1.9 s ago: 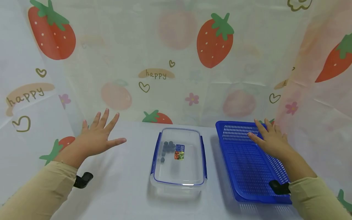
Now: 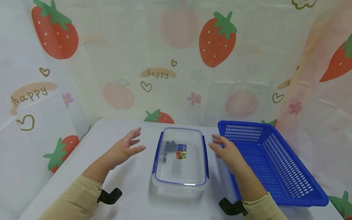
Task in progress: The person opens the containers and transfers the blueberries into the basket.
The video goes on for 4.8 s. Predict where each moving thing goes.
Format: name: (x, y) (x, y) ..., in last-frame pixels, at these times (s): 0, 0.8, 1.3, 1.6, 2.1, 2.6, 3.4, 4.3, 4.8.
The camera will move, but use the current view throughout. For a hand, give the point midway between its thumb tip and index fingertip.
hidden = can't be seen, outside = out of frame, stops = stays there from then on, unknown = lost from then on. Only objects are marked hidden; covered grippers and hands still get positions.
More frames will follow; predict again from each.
right hand: (206, 137) (199, 147) (200, 150) (200, 151) (200, 151) (196, 150) stops

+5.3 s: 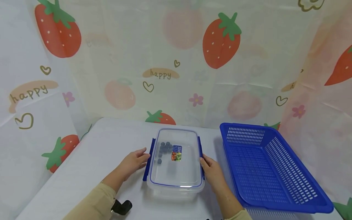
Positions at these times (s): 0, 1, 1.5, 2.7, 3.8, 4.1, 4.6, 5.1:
clear plastic lid with blue rim and label: (177, 156) (176, 157) (177, 157) (177, 156) (179, 156) (182, 156) stops
clear plastic container with blue latches: (176, 167) (176, 167) (176, 167) (177, 167) (179, 167) (182, 167) stops
left hand: (149, 148) (156, 149) (156, 149) (156, 148) (158, 153) (161, 155) (163, 154) (164, 156)

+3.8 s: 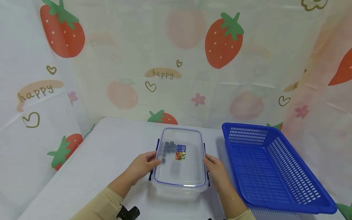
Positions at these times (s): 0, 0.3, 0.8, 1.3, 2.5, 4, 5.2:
clear plastic lid with blue rim and label: (180, 156) (184, 156) (186, 156) (187, 156) (188, 156) (188, 154) (189, 151)
clear plastic container with blue latches: (180, 166) (184, 166) (185, 166) (186, 166) stops
left hand: (160, 153) (163, 154) (165, 153) (166, 155) (167, 156) (166, 155) (167, 152)
right hand: (200, 153) (202, 153) (204, 153) (204, 154) (204, 153) (205, 153) (209, 149)

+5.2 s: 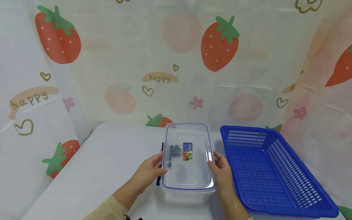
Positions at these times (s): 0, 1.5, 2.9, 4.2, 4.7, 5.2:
clear plastic lid with blue rim and label: (188, 155) (157, 142) (118, 150) (122, 164) stops
left hand: (165, 156) (134, 146) (100, 154) (104, 164) stops
right hand: (207, 153) (182, 147) (140, 156) (140, 171) stops

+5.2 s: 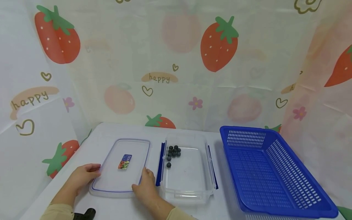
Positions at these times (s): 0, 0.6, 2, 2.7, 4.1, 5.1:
left hand: (104, 165) (105, 165) (115, 132) (141, 133) (169, 171) (168, 173)
right hand: (140, 171) (140, 169) (162, 124) (199, 121) (198, 128) (191, 127)

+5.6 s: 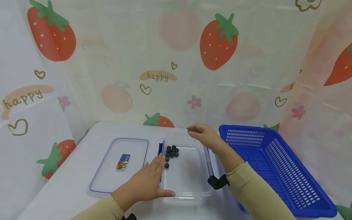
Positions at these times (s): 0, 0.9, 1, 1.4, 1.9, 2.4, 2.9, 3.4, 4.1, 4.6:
blueberry: (167, 166) (167, 166) (167, 166) (167, 166) (167, 166) (168, 165) (167, 162) (166, 158) (173, 143) (186, 130)
right hand: (184, 130) (171, 141) (170, 142) (169, 150) (169, 158) (168, 162) (167, 160) (166, 156) (172, 142) (183, 131)

